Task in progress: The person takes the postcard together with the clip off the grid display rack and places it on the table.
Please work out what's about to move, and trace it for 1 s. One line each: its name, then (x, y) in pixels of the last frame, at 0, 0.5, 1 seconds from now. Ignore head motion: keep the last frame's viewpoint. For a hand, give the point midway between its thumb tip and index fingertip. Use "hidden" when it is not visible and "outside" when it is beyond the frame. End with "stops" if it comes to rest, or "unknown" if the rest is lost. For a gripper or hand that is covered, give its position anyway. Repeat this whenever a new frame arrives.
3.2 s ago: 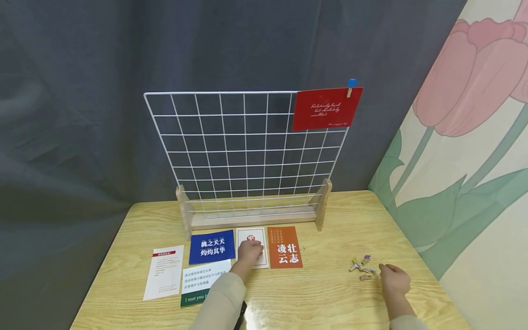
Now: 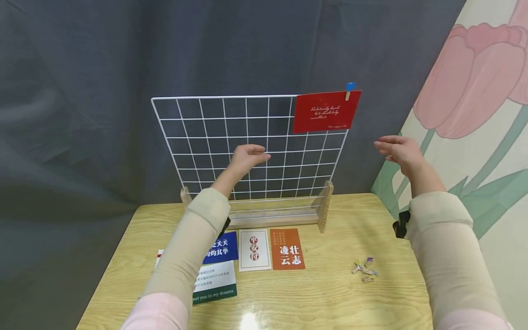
left hand: (273, 152) (275, 139) (288, 132)
right hand: (382, 142) (380, 126) (367, 100)

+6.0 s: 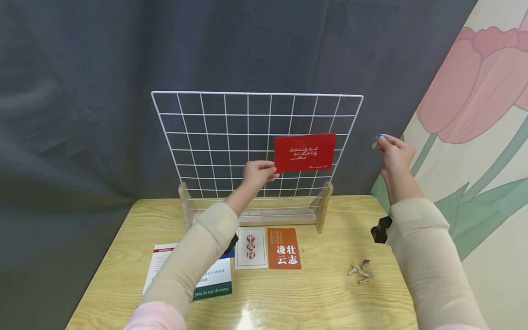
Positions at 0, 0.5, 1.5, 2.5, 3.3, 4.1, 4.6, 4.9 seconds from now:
red postcard with white script: (304, 152) (298, 160) (288, 179) (275, 201) (270, 216) (265, 227) (263, 236) (265, 244)
wooden clip with blue top: (378, 139) (368, 154) (357, 182) (347, 197) (342, 219) (343, 235) (348, 251) (351, 258)
left hand: (282, 166) (276, 174) (268, 193) (258, 215) (254, 229) (251, 242) (248, 252) (249, 259)
right hand: (384, 135) (374, 150) (362, 178) (353, 196) (347, 215) (348, 232) (352, 248) (356, 255)

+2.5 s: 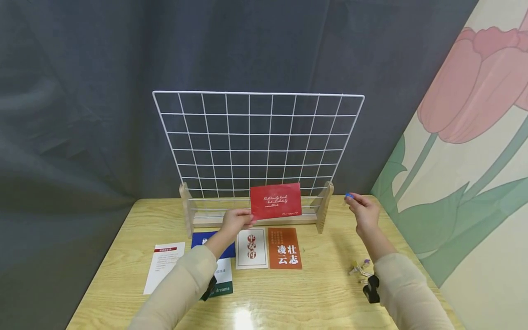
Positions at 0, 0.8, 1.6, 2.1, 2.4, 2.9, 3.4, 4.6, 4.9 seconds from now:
red postcard with white script: (276, 201) (270, 215) (266, 226) (263, 235) (265, 243) (266, 258) (267, 270) (265, 285) (266, 285)
wooden clip with blue top: (347, 197) (342, 218) (343, 234) (348, 251) (351, 257) (359, 266) (364, 272) stops
left hand: (259, 215) (254, 229) (251, 242) (248, 251) (249, 259) (249, 273) (251, 285) (248, 300) (246, 299)
right hand: (353, 195) (347, 215) (348, 231) (352, 248) (356, 255) (365, 264) (368, 270) (374, 275) (377, 276)

